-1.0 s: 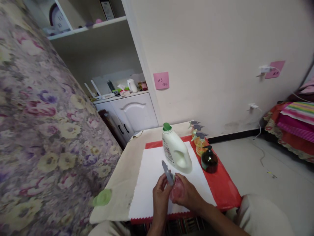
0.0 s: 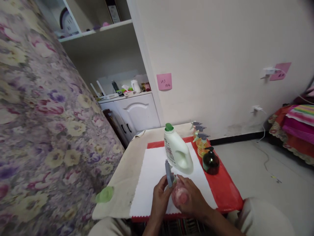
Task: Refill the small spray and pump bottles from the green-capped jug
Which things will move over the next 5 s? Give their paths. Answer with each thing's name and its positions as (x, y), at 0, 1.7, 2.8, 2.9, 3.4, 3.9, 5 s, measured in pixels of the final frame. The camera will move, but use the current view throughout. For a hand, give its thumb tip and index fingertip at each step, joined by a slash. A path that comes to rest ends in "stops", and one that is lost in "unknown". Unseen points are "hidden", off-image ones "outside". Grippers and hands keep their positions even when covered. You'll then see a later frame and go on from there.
right hand: (180, 202)/(178, 176) (178, 209)/(173, 181) unknown

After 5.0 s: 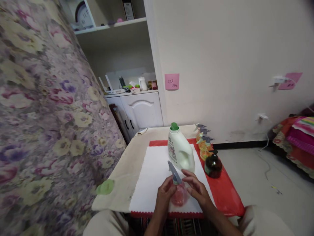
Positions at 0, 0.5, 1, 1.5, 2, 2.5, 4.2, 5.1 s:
left hand: (176, 185)/(177, 176) (177, 186)/(178, 176) (176, 186)/(174, 175) (179, 182)/(178, 178) (179, 182)/(179, 171) (178, 182)/(180, 175) (180, 180)/(181, 174) (179, 194)/(170, 177)
right hand: (188, 189)/(182, 179) (184, 187)/(180, 176) (177, 185)/(177, 176) (175, 187)/(177, 178) (174, 196)/(178, 176) (175, 198)/(178, 176) (175, 199)/(178, 173) (174, 200)/(178, 180)

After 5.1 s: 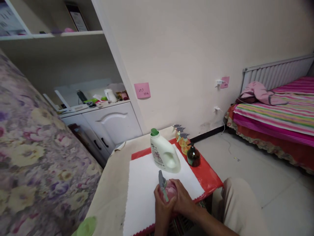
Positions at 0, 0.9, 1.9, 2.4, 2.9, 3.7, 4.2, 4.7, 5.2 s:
pink translucent spray bottle: (170, 192) (180, 193) (201, 168) stops
grey and green trigger spray head: (162, 183) (175, 176) (200, 155) stops
left hand: (172, 196)/(161, 183) (175, 199)/(169, 183) unknown
right hand: (169, 203)/(169, 182) (180, 207)/(181, 178) (199, 173)/(204, 159) (198, 173)/(203, 158) unknown

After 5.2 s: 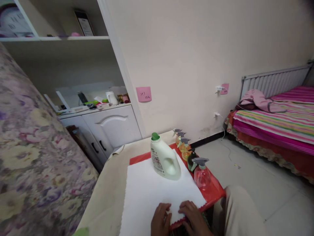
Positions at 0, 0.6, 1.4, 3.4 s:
pale detergent jug with green spout: (164, 158) (164, 158) (164, 158) (143, 191)
left hand: (169, 213)/(172, 207) (170, 213)/(172, 207) (170, 213)/(172, 208) (174, 234)/(179, 225)
right hand: (189, 223)/(179, 214) (188, 222)/(179, 214) (189, 222)/(179, 214) (155, 197)/(156, 191)

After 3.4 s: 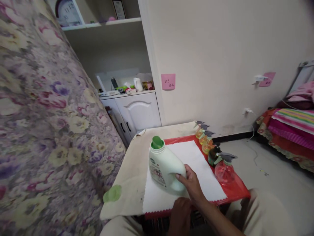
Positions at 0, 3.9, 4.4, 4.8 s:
pale detergent jug with green spout: (166, 168) (186, 149) stops
right hand: (177, 175)/(178, 171) (199, 190)/(197, 187) (198, 193)/(197, 190) (196, 189)/(194, 184)

